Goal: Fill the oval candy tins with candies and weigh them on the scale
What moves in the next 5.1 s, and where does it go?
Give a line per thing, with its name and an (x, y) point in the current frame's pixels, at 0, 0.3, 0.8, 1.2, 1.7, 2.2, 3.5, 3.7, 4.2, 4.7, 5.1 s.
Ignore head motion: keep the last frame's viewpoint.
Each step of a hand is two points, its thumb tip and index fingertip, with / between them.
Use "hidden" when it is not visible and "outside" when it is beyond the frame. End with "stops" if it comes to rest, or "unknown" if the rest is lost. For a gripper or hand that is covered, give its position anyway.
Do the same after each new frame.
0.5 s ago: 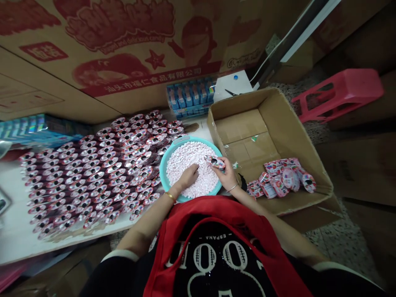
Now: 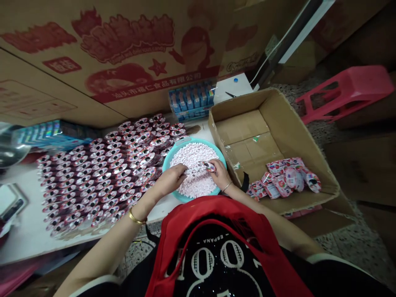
metal scoop: (195, 170) (198, 168) (196, 156) (160, 125) (182, 175) (200, 172) (191, 164) (198, 164) (194, 167) (194, 163) (191, 172)
pink oval candy tin: (207, 167) (206, 170) (191, 162) (158, 132) hidden hidden hidden hidden hidden hidden hidden
pink oval candy tin: hidden hidden hidden hidden (255, 183) (240, 162) (210, 175) (209, 178) (207, 171) (205, 169) (210, 165)
left hand: (185, 175)/(188, 173) (189, 172)/(191, 173) (187, 160)/(187, 155) (161, 129)/(154, 127) (177, 176)/(179, 175) (203, 172)/(203, 171) (190, 166)/(192, 165) (197, 167)/(200, 165) (188, 170)/(189, 167) (184, 168)/(186, 168) (189, 175)/(190, 173)
right hand: (212, 171)/(208, 163) (210, 173)/(204, 166) (197, 166)/(198, 154) (258, 160)/(261, 157) (256, 185)/(251, 177) (235, 167)/(242, 159) (215, 180)/(209, 171) (215, 182)/(208, 174) (211, 174)/(206, 167) (210, 173)/(204, 165) (213, 170)/(210, 162)

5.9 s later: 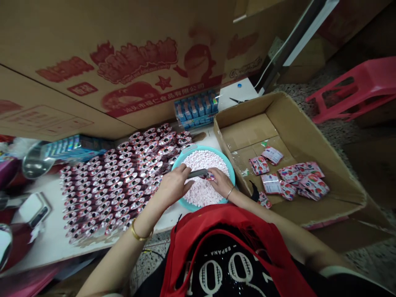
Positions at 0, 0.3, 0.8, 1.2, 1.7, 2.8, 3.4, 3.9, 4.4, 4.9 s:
metal scoop: (197, 173) (204, 156) (182, 135) (185, 141) (204, 179) (198, 171) (207, 175) (202, 179) (207, 175) (129, 147)
pink oval candy tin: (207, 176) (205, 162) (182, 142) hidden hidden hidden hidden hidden hidden hidden
pink oval candy tin: (272, 155) (272, 155) (268, 141) (271, 151) (237, 174) (214, 174) (217, 185) (212, 177) (205, 181) (132, 153)
left hand: (192, 180)/(192, 173) (198, 167)/(200, 153) (183, 141)/(179, 139) (183, 151)/(181, 147) (204, 182)/(206, 182) (188, 176)/(191, 176) (203, 177)/(205, 174) (193, 181)/(194, 182) (203, 191)/(200, 176) (134, 157)/(129, 154)
right hand: (211, 179)/(205, 172) (206, 164)/(205, 160) (257, 141)/(266, 135) (262, 150)/(271, 146) (245, 172)/(242, 166) (217, 173)/(221, 169) (222, 183)/(224, 180) (216, 176)/(219, 173) (212, 179)/(213, 176) (220, 163)/(221, 158)

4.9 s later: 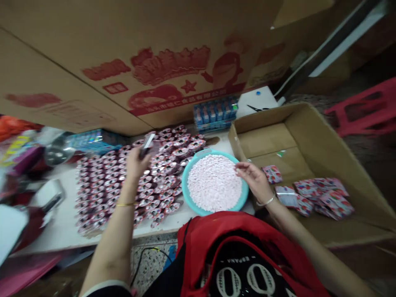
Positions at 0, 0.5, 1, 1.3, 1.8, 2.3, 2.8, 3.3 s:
metal scoop: (147, 145) (164, 152) (216, 183) (215, 182) (216, 182) (203, 173) (214, 179) (215, 183)
pink oval candy tin: (149, 151) (153, 156) (156, 162) stops
pink oval candy tin: (271, 174) (268, 170) (275, 171) (235, 194) (224, 183) (225, 184) (227, 191) (223, 182)
left hand: (151, 155)/(146, 152) (167, 162)/(164, 159) (216, 186)/(218, 184) (215, 184)/(216, 181) (209, 185)/(208, 185) (198, 176)/(200, 177) (214, 179)/(215, 176) (207, 184)/(208, 186)
right hand: (238, 169)/(237, 164) (263, 172)/(273, 163) (276, 174)/(278, 165) (245, 189)/(241, 187) (230, 180)/(231, 176) (233, 181)/(232, 178) (233, 187)/(232, 185) (229, 181)/(229, 178)

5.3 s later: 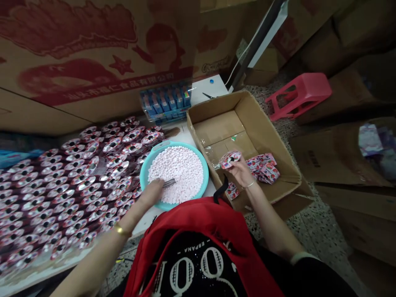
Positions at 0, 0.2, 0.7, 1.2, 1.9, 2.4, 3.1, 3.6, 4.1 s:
metal scoop: (168, 183) (181, 177) (170, 180) (179, 175) (179, 172) (173, 178) (183, 176) (82, 184) (117, 175)
pink oval candy tin: (230, 160) (224, 165) (190, 177) (187, 174) (189, 184) (185, 176) (181, 184) (88, 188) hidden
left hand: (164, 188)/(166, 187) (182, 181)/(184, 178) (164, 182)/(166, 178) (167, 179)/(171, 181) (182, 173)/(183, 172) (165, 183)/(167, 182) (179, 189)/(177, 177) (92, 192)/(81, 189) (124, 189)/(125, 180)
right hand: (230, 162)/(231, 151) (227, 166)/(227, 156) (196, 172)/(199, 171) (190, 171)/(194, 168) (195, 179)/(198, 177) (192, 172)/(195, 170) (186, 178)/(187, 175) (195, 166)/(193, 162) (229, 193)/(230, 183)

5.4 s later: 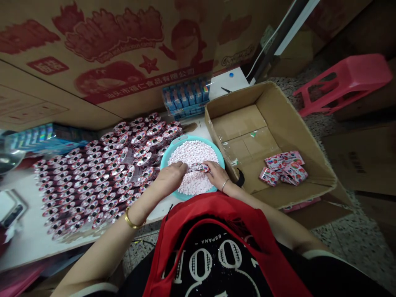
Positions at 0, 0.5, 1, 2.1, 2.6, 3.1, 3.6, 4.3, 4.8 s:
metal scoop: (193, 168) (183, 162) (191, 165) (187, 155) (183, 162) (180, 167) (196, 166) (197, 166) (186, 162)
pink oval candy tin: (202, 167) (208, 167) (209, 171) (182, 161) hidden hidden hidden hidden hidden
pink oval candy tin: hidden hidden hidden (290, 169) (296, 164) (256, 149) (211, 182) (203, 165) (206, 172)
left hand: (184, 171)/(186, 172) (179, 165)/(182, 164) (190, 166)/(191, 163) (177, 159)/(177, 154) unknown
right hand: (207, 172)/(201, 164) (211, 172)/(208, 164) (210, 176)/(208, 169) (187, 166)/(187, 151) (280, 156)/(294, 151) (250, 149)/(258, 143) (216, 173)/(216, 174) (205, 160)/(209, 160) (211, 165)/(213, 165)

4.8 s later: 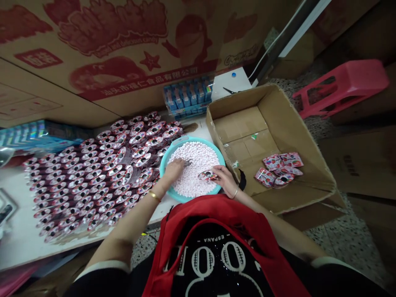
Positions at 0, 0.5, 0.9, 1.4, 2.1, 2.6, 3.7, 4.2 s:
metal scoop: (186, 163) (191, 167) (196, 172) (199, 170) (110, 168) (151, 166) (189, 175) (199, 169)
pink oval candy tin: (209, 176) (207, 177) (205, 173) (198, 180) (108, 178) hidden hidden hidden
pink oval candy tin: (283, 179) (283, 179) (283, 179) (283, 179) (283, 179) (277, 175) (206, 171) (207, 168)
left hand: (183, 166)/(186, 166) (190, 169)/(190, 166) (185, 173)/(187, 174) (196, 185)/(193, 169) (113, 176)/(106, 171) (148, 176)/(149, 172) (182, 178)/(185, 174) (185, 172)/(189, 172)
right hand: (213, 169)/(215, 168) (212, 172)/(213, 173) (207, 167)/(210, 166) (204, 172)/(204, 171) (219, 164)/(216, 160) (258, 177)/(265, 165) (211, 166)/(215, 165) (208, 166)/(213, 163)

